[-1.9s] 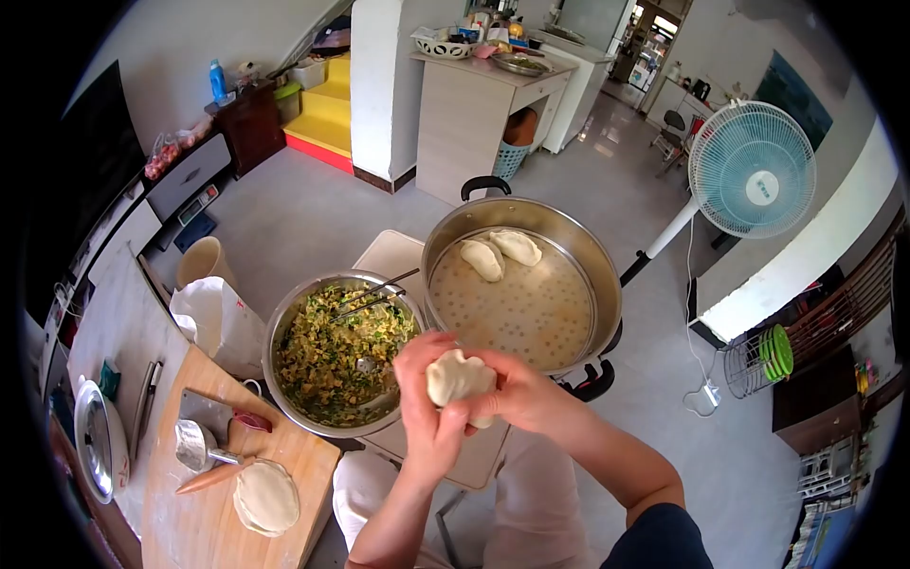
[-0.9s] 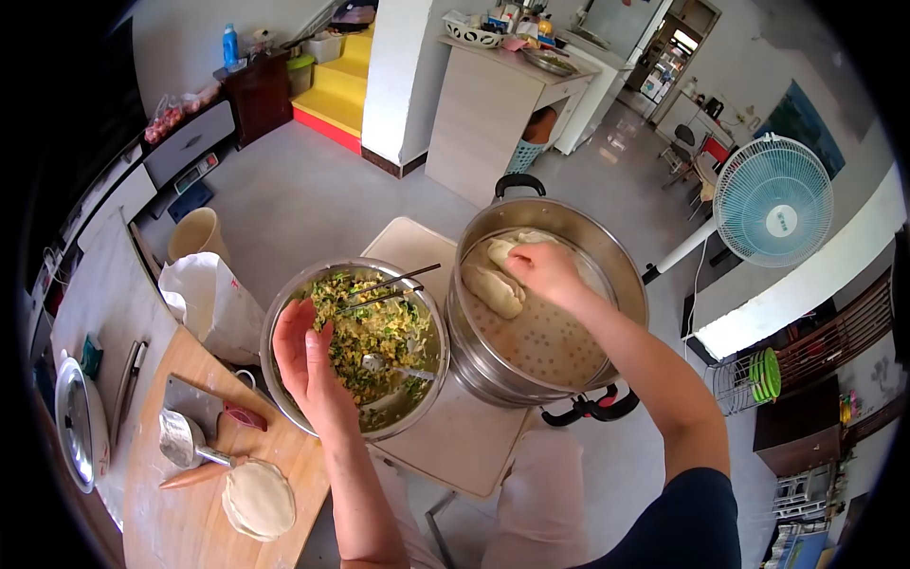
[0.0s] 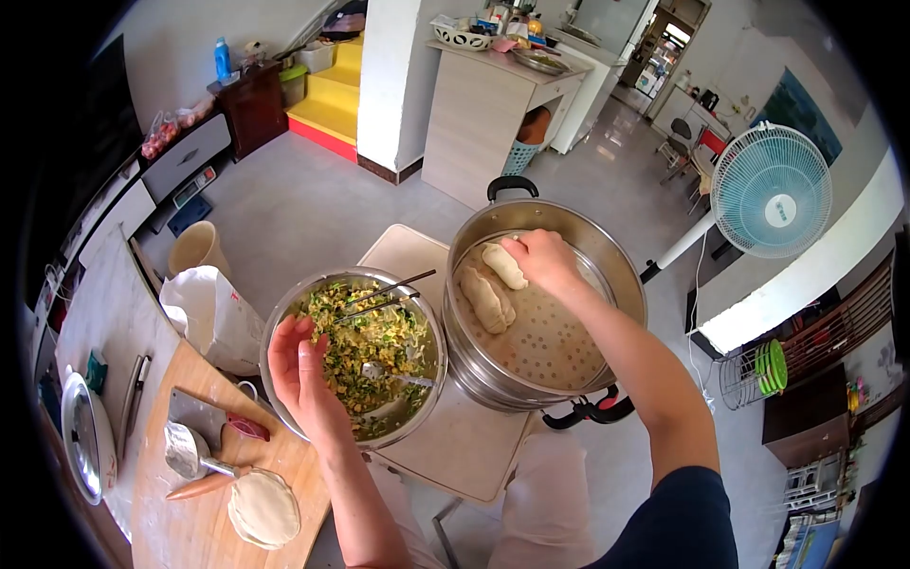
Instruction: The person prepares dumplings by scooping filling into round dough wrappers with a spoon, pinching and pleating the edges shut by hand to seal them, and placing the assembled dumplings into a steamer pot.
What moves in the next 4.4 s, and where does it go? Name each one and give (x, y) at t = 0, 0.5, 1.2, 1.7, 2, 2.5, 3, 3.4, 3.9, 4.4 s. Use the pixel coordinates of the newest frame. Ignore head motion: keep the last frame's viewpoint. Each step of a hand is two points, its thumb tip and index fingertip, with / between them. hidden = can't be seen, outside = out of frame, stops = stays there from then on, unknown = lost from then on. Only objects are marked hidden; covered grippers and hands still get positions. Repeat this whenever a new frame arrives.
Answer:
round dough wrapper: (264, 506) (264, 506) (264, 506) (264, 506) (264, 506) (264, 506) (265, 505) (263, 507) (256, 514) (251, 490)
left hand: (301, 343)/(291, 319) (295, 345)/(285, 321) (289, 347)/(279, 324) (287, 348)/(278, 325) (228, 384)/(215, 358) (211, 527)/(204, 519) (233, 499)/(230, 493) (230, 495)/(230, 495) (251, 511)/(248, 504) (247, 502)/(253, 476)
right hand: (501, 243)/(519, 258) (477, 298)/(482, 273) (478, 287)/(500, 281) (474, 277)/(497, 274) (467, 295)/(480, 269) (419, 360)/(405, 332) (345, 521)/(332, 511) (324, 530)/(313, 521) (287, 499)/(281, 499) (272, 537)/(251, 491)

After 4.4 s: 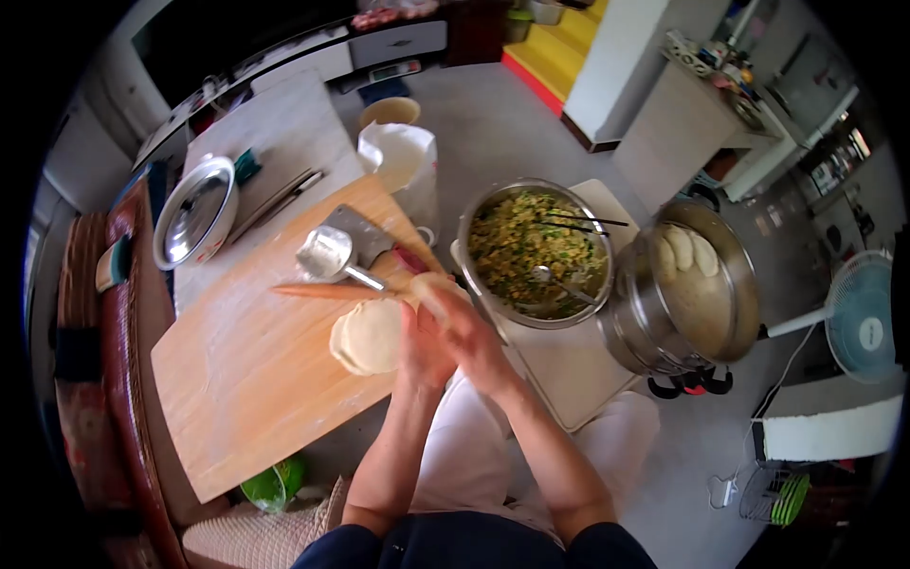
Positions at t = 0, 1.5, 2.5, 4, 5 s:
round dough wrapper: (431, 292) (453, 241) (473, 239) (456, 232) (497, 235)
metal spoon: (562, 284) (527, 269) (530, 243) (516, 264) (515, 238)
left hand: (408, 304)/(436, 284) (425, 229)/(443, 218) (443, 222)/(468, 213) (423, 223)/(443, 210) (455, 221)/(489, 208)
right hand: (442, 330)/(437, 290) (528, 269)/(524, 269) (537, 250)/(532, 245) (523, 267)/(517, 263) (546, 260)/(537, 243)

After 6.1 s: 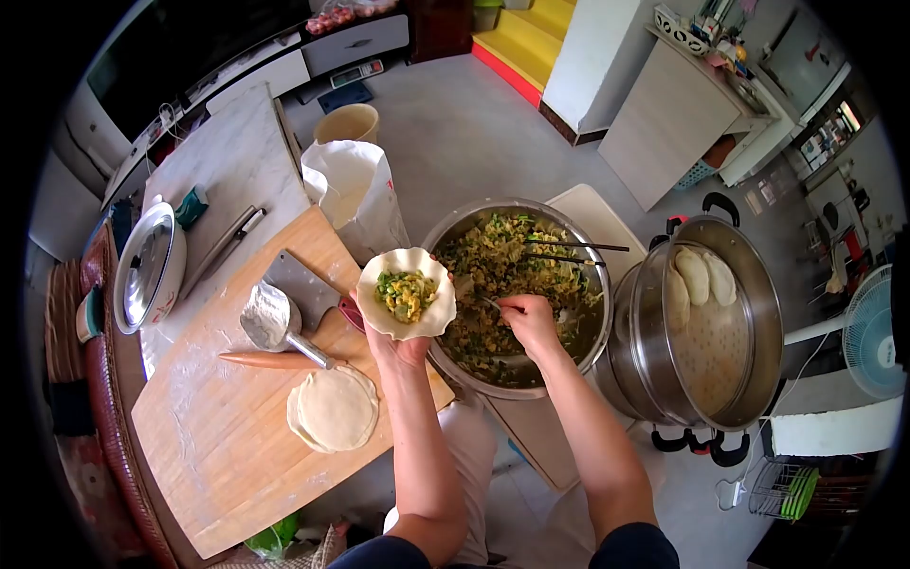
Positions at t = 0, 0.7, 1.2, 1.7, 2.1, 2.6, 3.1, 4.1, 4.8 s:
round dough wrapper: (407, 294) (406, 295) (410, 293) (406, 294) (404, 294) (408, 294) (409, 294) (412, 294) (450, 289)
metal spoon: (488, 300) (521, 302) (516, 308) (572, 309) (503, 316) (511, 312) (500, 300) (510, 292) (482, 284)
left hand: (356, 285)/(387, 261) (354, 285)/(387, 258) (357, 285)/(390, 259) (352, 288)/(385, 261) (351, 285)/(383, 261) (358, 287)/(389, 262) (358, 284)/(390, 259) (360, 285)/(393, 261) (392, 278)/(434, 251)
right hand: (503, 309)/(497, 302) (539, 308)/(533, 302) (523, 331)/(516, 323) (579, 332)/(575, 331) (515, 319)/(509, 314) (521, 315)/(516, 311) (511, 303)/(507, 296) (524, 303)/(518, 297) (522, 325)/(505, 301)

